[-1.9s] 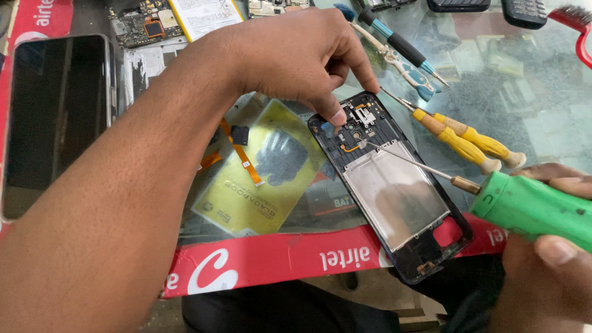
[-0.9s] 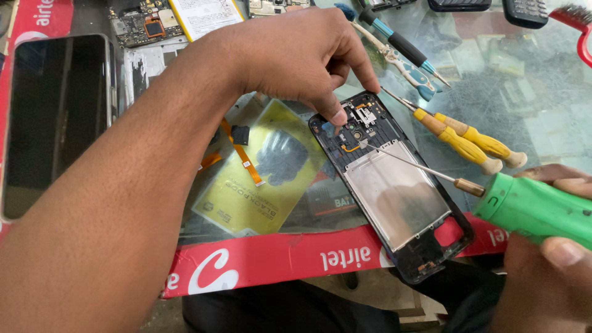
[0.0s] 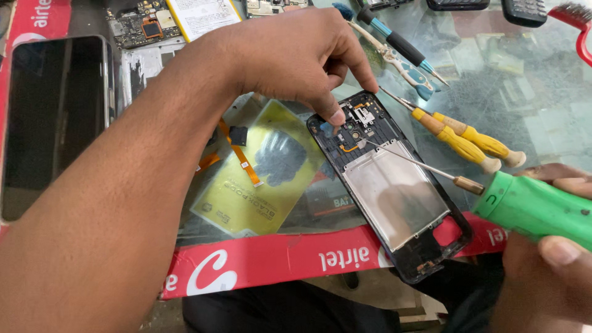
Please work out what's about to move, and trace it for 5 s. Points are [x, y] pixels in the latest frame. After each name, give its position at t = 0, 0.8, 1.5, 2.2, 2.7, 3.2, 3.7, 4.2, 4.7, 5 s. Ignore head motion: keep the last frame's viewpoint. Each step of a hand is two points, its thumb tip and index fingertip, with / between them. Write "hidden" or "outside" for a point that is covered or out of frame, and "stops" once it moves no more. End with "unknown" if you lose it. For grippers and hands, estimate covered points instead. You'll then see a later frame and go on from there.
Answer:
right hand: [547, 246]/[553, 201] [550, 241]/[553, 199] [545, 239]/[552, 196] [535, 234]/[547, 193] [531, 239]/[542, 198] [537, 240]/[543, 197] [537, 236]/[546, 196] [536, 237]/[548, 195] [537, 238]/[551, 197] [541, 237]/[549, 192]

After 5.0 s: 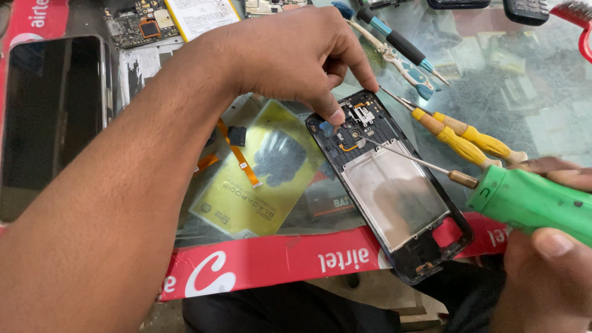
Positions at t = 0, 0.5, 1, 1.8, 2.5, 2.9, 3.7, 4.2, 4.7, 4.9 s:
green-handled soldering iron: [521, 199] [517, 200] [520, 195] [520, 197] [513, 203] [513, 204] [515, 206] [513, 206] stops
right hand: [543, 237]/[551, 191] [538, 235]/[551, 191] [534, 233]/[550, 192] [526, 235]/[548, 197] [520, 235]/[549, 193] [522, 237]/[550, 197] [528, 242]/[556, 201] [522, 233]/[551, 187] [522, 237]/[552, 196] [518, 236]/[544, 192]

